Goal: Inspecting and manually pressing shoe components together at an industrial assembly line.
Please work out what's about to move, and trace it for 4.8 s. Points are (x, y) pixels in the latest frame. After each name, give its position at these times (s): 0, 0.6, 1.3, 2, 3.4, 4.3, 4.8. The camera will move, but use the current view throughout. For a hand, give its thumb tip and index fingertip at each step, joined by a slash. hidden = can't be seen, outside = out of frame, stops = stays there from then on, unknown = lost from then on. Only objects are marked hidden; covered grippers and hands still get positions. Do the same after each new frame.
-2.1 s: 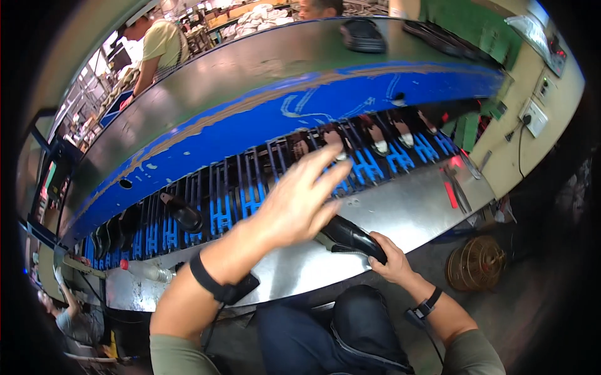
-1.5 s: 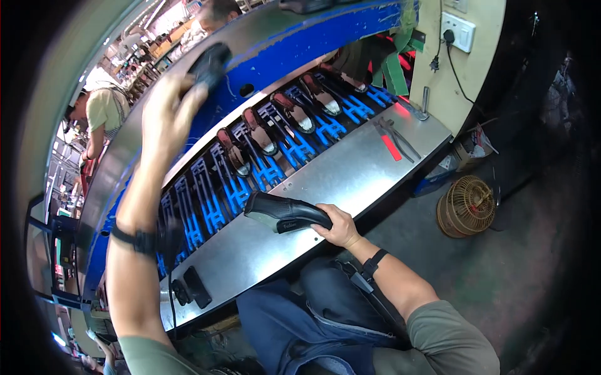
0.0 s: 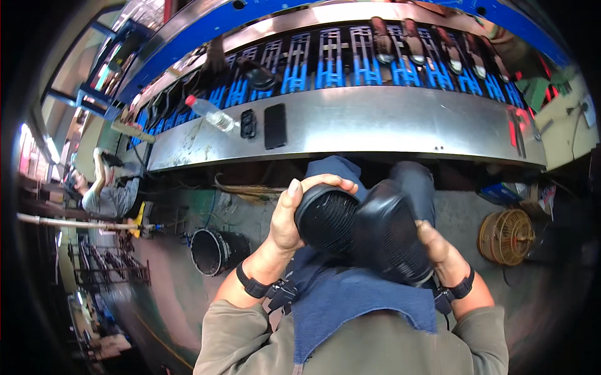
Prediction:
black shoe upper on green last: (390, 234) (389, 261) (391, 263) (402, 257) (435, 252) (322, 248) (337, 250)
black rubber sole: (327, 218) (363, 230) (369, 234) (374, 231) (420, 229) (340, 211) (347, 209)
left hand: (287, 178)/(339, 180) (348, 220)/(382, 210) (358, 226)/(386, 217) (390, 259)/(380, 198) (415, 249)/(437, 195) (276, 208)/(329, 186) (291, 202)/(346, 192)
right hand: (427, 217)/(385, 219) (412, 248)/(378, 249) (411, 248)/(383, 256) (419, 241)/(387, 251) (448, 223)/(409, 214) (342, 228)/(347, 187) (354, 236)/(354, 184)

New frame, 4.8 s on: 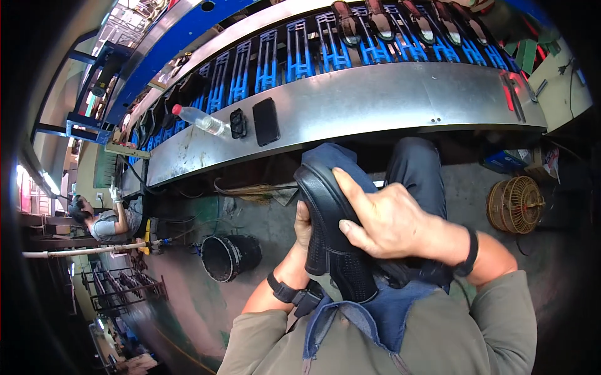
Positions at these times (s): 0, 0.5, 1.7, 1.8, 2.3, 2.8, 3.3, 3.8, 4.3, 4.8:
black shoe upper on green last: (336, 242) (317, 233) (374, 123) (376, 115) (388, 134) (373, 160) (384, 185) (380, 165) (421, 144) (311, 60)
black rubber sole: (340, 199) (291, 275) (378, 150) (381, 137) (393, 162) (419, 205) (380, 147) (377, 126) (417, 136) (319, 62)
left hand: (283, 199)/(338, 181) (338, 165)/(358, 170) (377, 184)/(376, 165) (377, 162)/(373, 149) (376, 189)/(373, 158) (302, 143)/(308, 113) (381, 197)/(350, 143) (379, 167)/(354, 139) (388, 210)/(378, 182) (320, 67)/(308, 70)
right hand: (351, 225)/(342, 171) (389, 233)/(378, 196) (388, 180)/(390, 161) (384, 162)/(391, 146) (398, 171)/(382, 148) (432, 129)/(402, 103) (380, 183)/(380, 133) (382, 157)/(388, 130) (477, 154)/(455, 150) (372, 48)/(371, 56)

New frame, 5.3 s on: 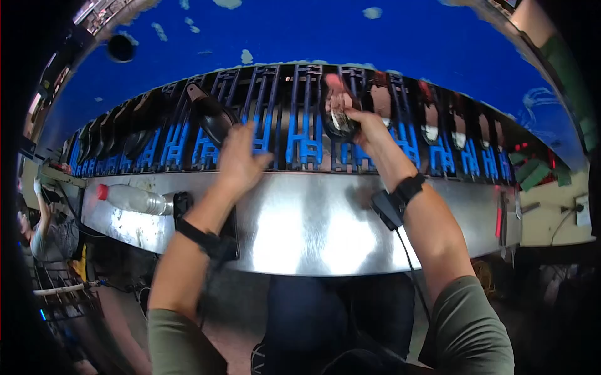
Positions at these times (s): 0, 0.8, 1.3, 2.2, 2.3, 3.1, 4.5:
black rubber sole: (214, 131) (220, 153) (220, 153) hidden hidden hidden hidden
black shoe upper on green last: (338, 105) (397, 302) (445, 351) (408, 324) (415, 326) (390, 353) outside
black rubber sole: hidden hidden hidden hidden hidden (292, 348) outside
left hand: (276, 159)/(255, 119) (367, 325)/(354, 294) (449, 358)/(443, 326) unknown
right hand: (355, 109)/(349, 108) (387, 302)/(376, 293) (414, 341)/(469, 316) (424, 317)/(386, 322) (430, 318)/(390, 325) (417, 322)/(372, 337) outside

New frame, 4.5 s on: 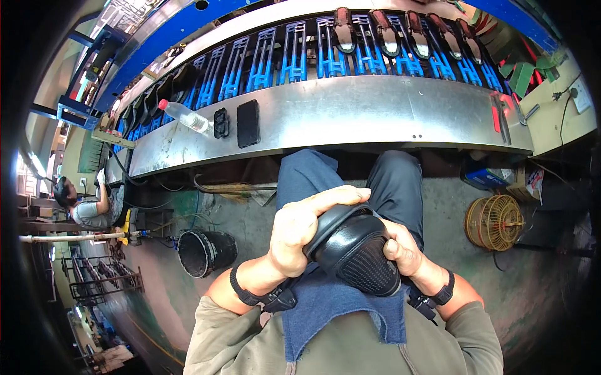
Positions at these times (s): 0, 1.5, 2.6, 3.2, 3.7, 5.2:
black shoe upper on green last: (362, 255) (388, 235) (391, 200) (310, 241) (327, 246) (357, 202)
black rubber sole: (331, 225) (366, 204) (363, 174) (326, 203) (345, 201) (358, 202)
left hand: (300, 222)/(355, 196) (379, 244)/(353, 175) (383, 230)/(343, 149) (283, 210)/(321, 169) (327, 210)/(299, 152) (334, 144)/(350, 147)
right hand: (385, 245)/(358, 233) (404, 225)/(364, 217) (411, 183)/(371, 170) (321, 219)/(320, 158) (345, 205)/(324, 169) (370, 136)/(360, 143)

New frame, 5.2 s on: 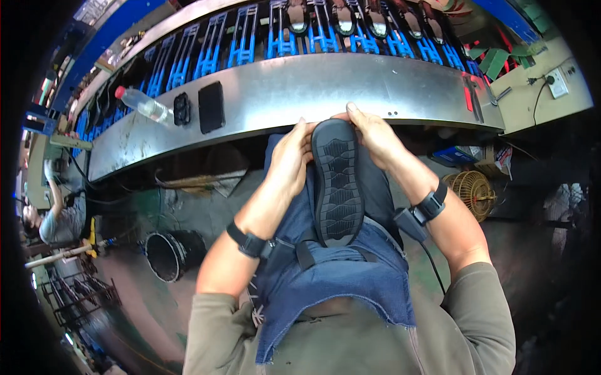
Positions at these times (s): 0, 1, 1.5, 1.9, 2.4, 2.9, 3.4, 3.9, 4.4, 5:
black shoe upper on green last: (336, 183) (336, 127) (351, 138) (352, 169) (319, 200) (376, 174) (230, 59) (226, 40) (226, 40) hidden
black rubber sole: (337, 183) (337, 136) (353, 152) (353, 197) (312, 147) (385, 157) (232, 68) (224, 52) (224, 52) hidden
black shoe upper on green last: (297, 14) (297, 14) (297, 14) (297, 14) (297, 14) (297, 14) (276, 14) (365, 34) (412, 73) (438, 223)
black rubber sole: hidden hidden hidden hidden hidden hidden hidden outside outside (295, 187)
left hand: (304, 122)/(321, 125) (336, 149)/(328, 139) (338, 165)/(336, 142) (332, 160)/(347, 135) (308, 161)/(301, 143) (362, 214)/(358, 161) (233, 43)/(218, 43) (345, 20)/outside outside (281, 144)/(270, 128)
right hand: (343, 113)/(332, 121) (346, 150)/(352, 133) (359, 143)/(344, 127) (387, 168)/(344, 153) (328, 175)/(333, 137) (416, 139)/(396, 142) (274, 39)/(283, 22) (383, 102)/(387, 84) (384, 123)/(394, 102) (397, 169)/(374, 159)

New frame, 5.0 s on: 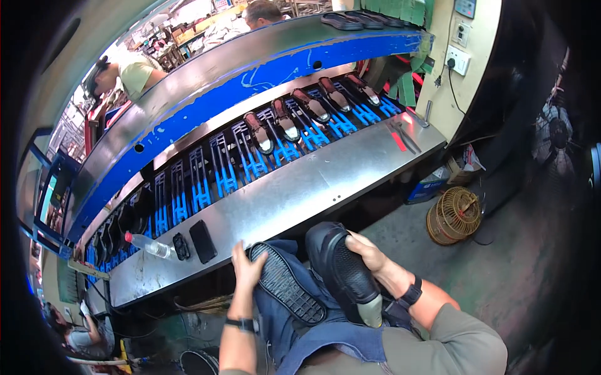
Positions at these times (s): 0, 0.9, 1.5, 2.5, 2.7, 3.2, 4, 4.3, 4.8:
black shoe upper on green last: (346, 270) (305, 295) (305, 282) (313, 284) (318, 279) (336, 254) (325, 263) (335, 267) (314, 248)
black rubber sole: (287, 283) (273, 285) (283, 284) (298, 290) (300, 286) (320, 258) (313, 258) (324, 264) (296, 247)
left hand: (265, 255)/(253, 245) (242, 267)/(281, 260) (267, 275)/(297, 265) (317, 309)/(292, 268) (319, 302)/(287, 265) (325, 285)/(303, 239) (307, 264)/(300, 235) (328, 287)/(308, 242) (317, 277)/(277, 239)
right hand: (346, 242)/(331, 241) (336, 279)/(310, 296) (336, 284)/(322, 296) (345, 282)/(321, 296) (346, 276)/(324, 295) (358, 247)/(324, 260) (354, 255)/(321, 267) (354, 252)/(323, 261) (344, 242)/(314, 250)

